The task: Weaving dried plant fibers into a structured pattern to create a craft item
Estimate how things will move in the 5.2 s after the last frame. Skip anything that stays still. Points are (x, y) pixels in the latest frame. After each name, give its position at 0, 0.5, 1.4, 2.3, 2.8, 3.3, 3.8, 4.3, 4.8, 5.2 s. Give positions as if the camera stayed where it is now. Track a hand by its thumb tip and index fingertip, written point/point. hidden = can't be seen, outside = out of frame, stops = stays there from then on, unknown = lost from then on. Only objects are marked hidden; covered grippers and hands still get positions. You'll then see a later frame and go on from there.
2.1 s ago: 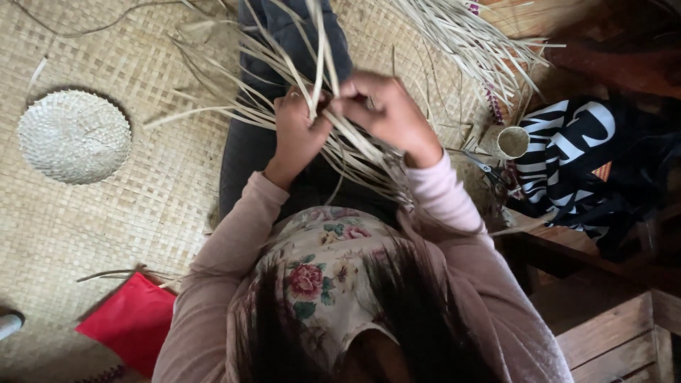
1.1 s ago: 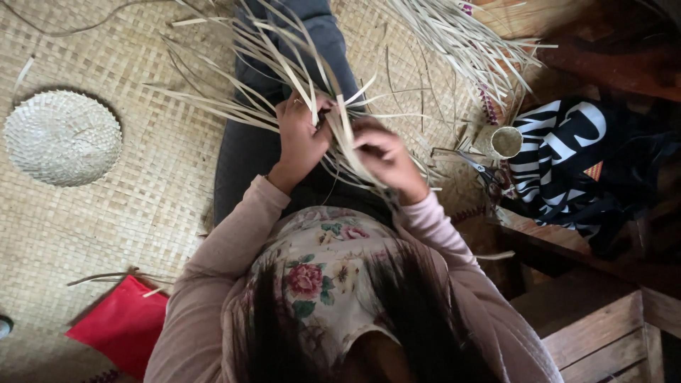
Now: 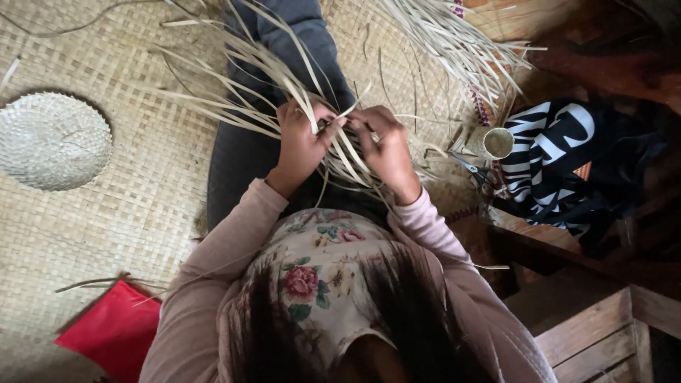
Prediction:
partly woven fiber piece: (332, 126) (329, 124) (331, 124) (327, 119) (325, 114) (311, 119) (314, 120) stops
left hand: (348, 120)/(334, 117) (348, 132)/(332, 112) (206, 9)/(219, 12) (308, 131)/(301, 128) (307, 122)/(299, 124) (313, 124)/(303, 125) (314, 125)/(307, 124) (315, 120)/(308, 124) (313, 117)/(307, 127) (314, 117)/(308, 131)
right hand: (355, 126)/(347, 124) (332, 145)/(331, 121) (342, 119)/(342, 107) (338, 146)/(339, 138) (319, 141)/(327, 133) (320, 121)/(307, 120) (315, 105)/(310, 97) (320, 126)/(324, 129) (342, 122)/(343, 121) (328, 132)/(331, 128)

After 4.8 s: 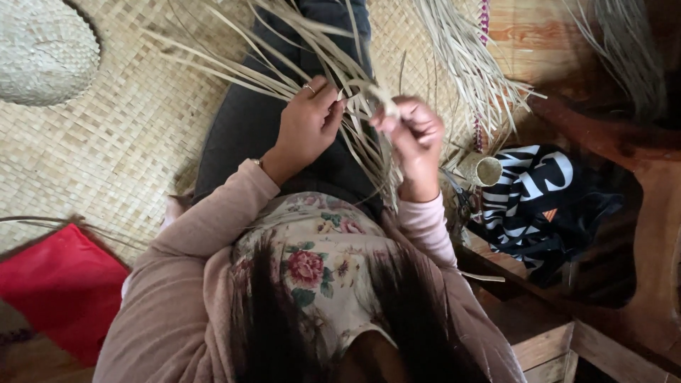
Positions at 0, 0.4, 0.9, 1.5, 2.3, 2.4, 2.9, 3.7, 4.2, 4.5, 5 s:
partly woven fiber piece: (349, 102) (350, 105) (351, 102) (349, 96) (356, 94) (355, 95) (354, 98) (348, 83) stops
left hand: (344, 102)/(335, 110) (351, 102)/(338, 114) (354, 105)/(340, 111) (350, 97)/(336, 106) (355, 98)/(339, 105) (353, 99)/(340, 105) (355, 105)/(344, 108) outside (325, 83)/(317, 88) (326, 79)/(329, 77) (325, 84)/(321, 83)
right hand: (374, 116)/(375, 115) (352, 122)/(356, 118) (362, 101)/(356, 98) (359, 107)/(360, 117) (352, 117)/(363, 125) (351, 118)/(357, 120) (378, 99)/(369, 91) (412, 161)/(449, 136) (320, 129)/(307, 110) (329, 124)/(333, 118) (410, 182)/(408, 180)

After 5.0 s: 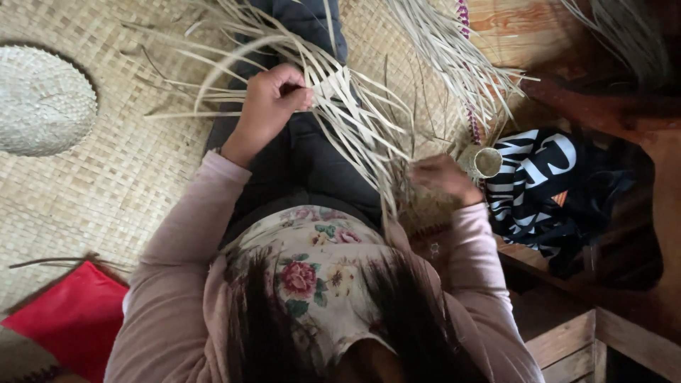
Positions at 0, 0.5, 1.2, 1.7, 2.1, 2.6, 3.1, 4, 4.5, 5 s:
partly woven fiber piece: (330, 89) (333, 93) (336, 95) (335, 91) (336, 87) (345, 84) (341, 92) (338, 92) (338, 97) (331, 103)
left hand: (308, 96)/(304, 96) (323, 120)/(315, 95) (324, 107)/(317, 107) (331, 117)/(326, 72) outside (293, 59)/(284, 50) (344, 79)/(328, 93) (337, 80)/(335, 83) (346, 71)/(337, 73) outside/(246, 1)
right hand: (413, 177)/(411, 175) (361, 117)/(370, 66) (367, 99)/(357, 84) (344, 95)/(347, 90) (349, 95)/(355, 96) (409, 94)/(385, 81) (377, 131)/(371, 131) (358, 89)/(363, 80) (356, 86)/(357, 94) (365, 85)/(362, 74)

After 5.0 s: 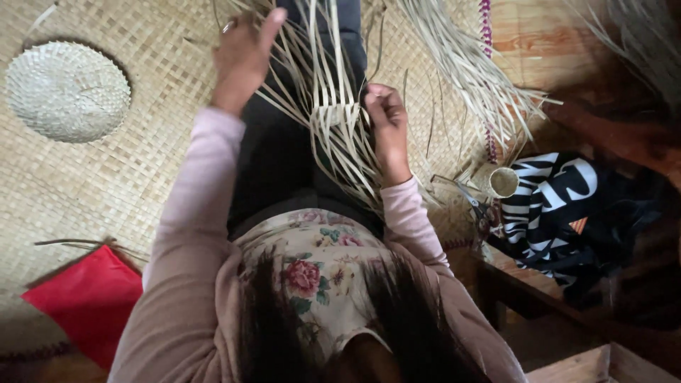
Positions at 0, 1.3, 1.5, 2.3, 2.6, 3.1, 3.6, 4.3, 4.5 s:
partly woven fiber piece: (335, 115) (348, 130) (351, 128) (351, 129) (346, 121) (352, 122) stops
single dried fiber strip: hidden hidden hidden (472, 100) (486, 107) (424, 152) (432, 139) (419, 153) (421, 138)
left hand: (283, 15)/(262, 16) (398, 177)/(388, 170) (399, 175)/(388, 170) (400, 171)/(389, 169) (416, 176)/(421, 169) (388, 93)/(403, 98) (429, 145)/(423, 174) (331, 187)/(334, 196) (335, 177)/(337, 181)
right hand: (371, 99)/(369, 89) (461, 126)/(461, 132) (474, 124)/(477, 121) (469, 115)/(472, 119) (492, 141)/(494, 136) (475, 212)/(459, 225) (441, 172)/(402, 150) (484, 111)/(463, 94) (493, 100)/(471, 83)

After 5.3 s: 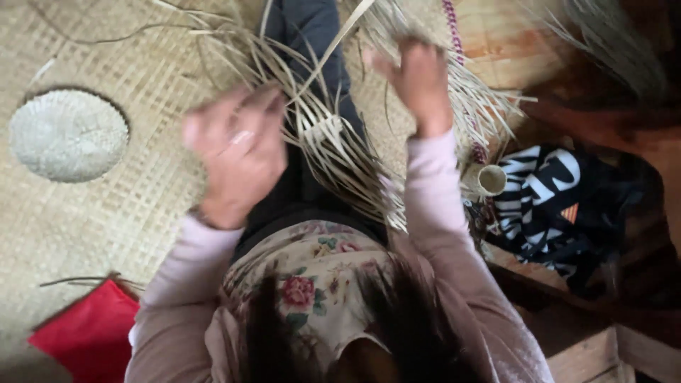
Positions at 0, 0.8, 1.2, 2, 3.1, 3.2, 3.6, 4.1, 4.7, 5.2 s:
single dried fiber strip: (319, 66) (323, 110) (353, 102) (352, 113) (344, 95) (326, 91) (292, 95) (376, 108) (376, 115) (346, 108)
left hand: (280, 108)/(282, 97) (311, 117)/(314, 116) (286, 122)/(290, 120) (181, 106)/(182, 97) (248, 44)/(246, 16) (182, 36)/(173, 7) (60, 29)/(44, 3) (333, 106)/(331, 83) (365, 124)/(373, 116) (254, 85)/(252, 78)
right hand: (371, 46)/(393, 16) (328, 106)/(328, 106) (411, 86)/(411, 87) (499, 135)/(504, 143) (399, 121)/(392, 118) (417, 125)/(412, 124) (434, 135)/(432, 138) (393, 149)/(386, 141) (379, 121)/(371, 120) (415, 119)/(402, 123)

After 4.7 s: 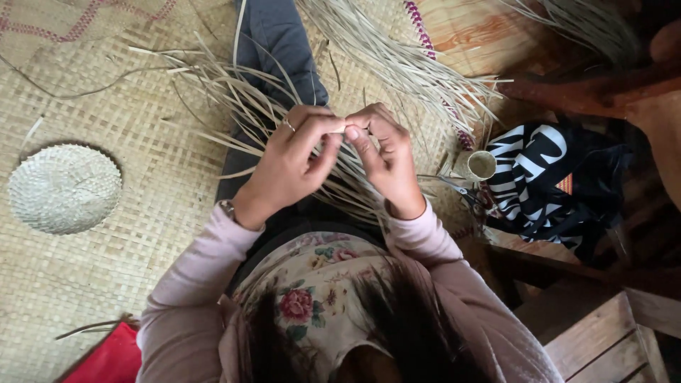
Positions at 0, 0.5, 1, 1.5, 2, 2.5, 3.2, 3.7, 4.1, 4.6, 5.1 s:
single dried fiber strip: (345, 124) (316, 122) (273, 100) (301, 129) (295, 133) (293, 133) (304, 136) (300, 138) (305, 132) (303, 131) (312, 134)
left hand: (335, 134)/(341, 125) (228, 116)/(225, 109) (61, 123)/(58, 114) (299, 136)/(296, 132) (290, 134)/(284, 134) (292, 135)/(290, 134) (303, 137)/(297, 132) (295, 135)/(294, 134) (308, 137)/(300, 140) (305, 142)/(303, 139) (301, 140)/(303, 131)
right hand: (349, 130)/(342, 130) (384, 121)/(373, 127) (425, 102)/(428, 100) (311, 125)/(303, 116) (303, 128)/(308, 128) (306, 132)/(307, 124) (299, 134)/(308, 134) (307, 141)/(301, 146) (310, 119)/(309, 122) (300, 125)/(307, 123) (313, 154)/(312, 147)

